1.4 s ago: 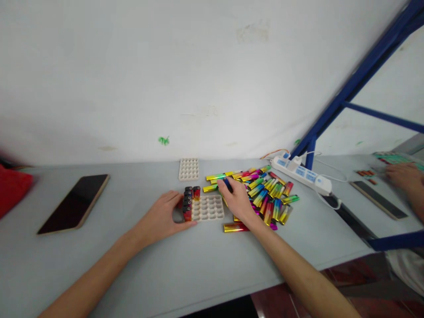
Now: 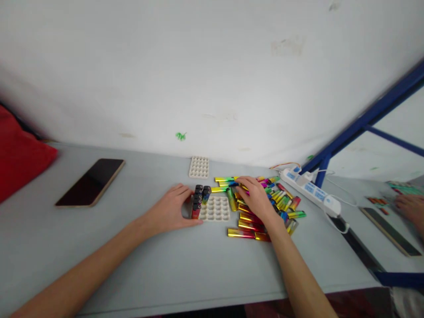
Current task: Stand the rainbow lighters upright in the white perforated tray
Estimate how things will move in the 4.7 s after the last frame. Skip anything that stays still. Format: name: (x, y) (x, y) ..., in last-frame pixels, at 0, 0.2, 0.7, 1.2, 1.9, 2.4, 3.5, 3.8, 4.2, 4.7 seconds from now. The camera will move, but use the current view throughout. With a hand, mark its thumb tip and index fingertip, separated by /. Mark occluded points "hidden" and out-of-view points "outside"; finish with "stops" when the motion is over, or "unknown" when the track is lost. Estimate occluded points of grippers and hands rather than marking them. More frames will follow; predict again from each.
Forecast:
green-gold lighter: (225, 179) (225, 179) (224, 177) (236, 177) (230, 191) (229, 193) (205, 200) stops
right hand: (238, 186)/(233, 182) (235, 186)/(231, 185) (227, 180)/(225, 178) (237, 176)/(235, 176) (220, 183)/(228, 200) (219, 188)/(223, 199) (204, 203)/(208, 204) (201, 203)/(205, 201) (199, 205)/(205, 205) (258, 188)/(257, 187)

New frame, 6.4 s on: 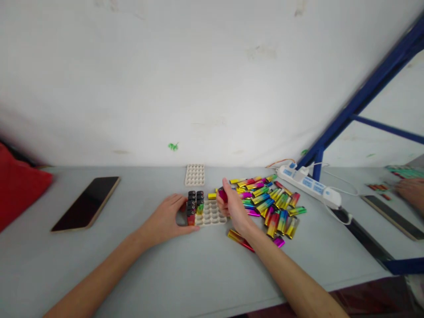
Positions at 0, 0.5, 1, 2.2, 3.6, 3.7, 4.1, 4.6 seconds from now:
magenta-gold lighter: (223, 196) (225, 195) (228, 198) (200, 212) stops
blue-gold lighter: hidden hidden hidden hidden (264, 202) (264, 202) (265, 181) (228, 189)
right hand: (220, 179)/(223, 202) (223, 181)/(222, 203) (225, 182)/(216, 194) (197, 215)/(208, 211) (256, 205)/(263, 190) (257, 205)/(262, 191) (259, 178)/(257, 170) (222, 181)/(221, 184)

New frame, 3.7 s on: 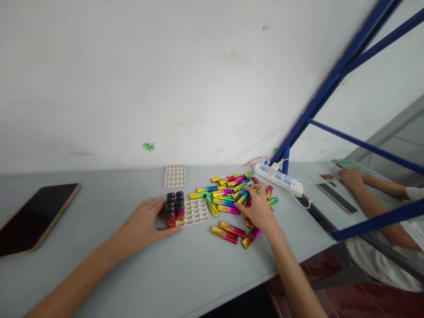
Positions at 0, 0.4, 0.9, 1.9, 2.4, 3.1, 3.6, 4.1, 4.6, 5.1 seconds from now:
blue-gold lighter: (243, 198) (242, 179) (208, 189) (195, 206) (185, 219) (177, 221) stops
magenta-gold lighter: hidden hidden hidden hidden hidden hidden (226, 190) (211, 184) (210, 191) (210, 197)
right hand: (237, 202)/(240, 188) (237, 176)/(236, 169) (202, 181)/(201, 185) (189, 205)/(197, 212) (179, 227)/(184, 220) (204, 194)/(206, 195) (222, 197)/(219, 194) (209, 185)/(210, 178) (207, 183)/(205, 193) (206, 185)/(212, 205)

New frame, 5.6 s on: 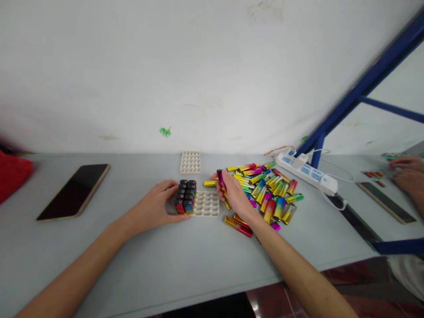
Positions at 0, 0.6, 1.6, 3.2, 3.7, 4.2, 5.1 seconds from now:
magenta-gold lighter: (223, 187) (205, 187) (200, 184) stops
green-gold lighter: hidden hidden (217, 183) (226, 186) (215, 192) (200, 191) (201, 191)
right hand: (221, 169)/(211, 182) (206, 183)/(211, 187) (217, 184)/(216, 180) (214, 180)/(222, 192) (208, 187)/(216, 196) (198, 198)/(205, 195) (247, 174)/(246, 170)

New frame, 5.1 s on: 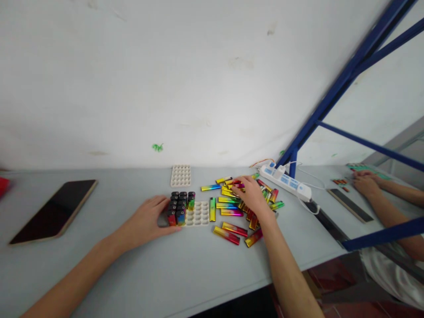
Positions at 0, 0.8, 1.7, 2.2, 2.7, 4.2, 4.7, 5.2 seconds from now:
silver-gold lighter: hidden (228, 193) (210, 199) (205, 203) (199, 208) (191, 205) stops
green-gold lighter: hidden hidden hidden hidden hidden (226, 197) (219, 189) (213, 195)
right hand: (235, 185)/(233, 181) (230, 197)/(229, 195) (207, 184)/(205, 199) unknown

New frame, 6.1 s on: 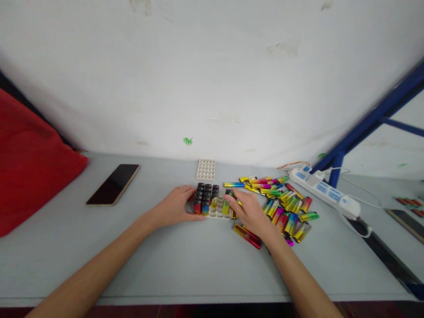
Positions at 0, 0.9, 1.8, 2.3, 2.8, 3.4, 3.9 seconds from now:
white perforated tray: (216, 209) (216, 209) (216, 209) (216, 209) (216, 209) (216, 200) (216, 201)
green-gold lighter: (227, 202) (215, 201) stops
red-gold lighter: (246, 238) (246, 238) (246, 238) (248, 235) (250, 211) (236, 181) (238, 187)
right hand: (224, 196)/(230, 206) (248, 206)/(248, 204) (270, 238)/(266, 234) (257, 242)/(255, 235) (258, 208)/(256, 202) (230, 177)/(227, 180) (228, 180)/(234, 195)

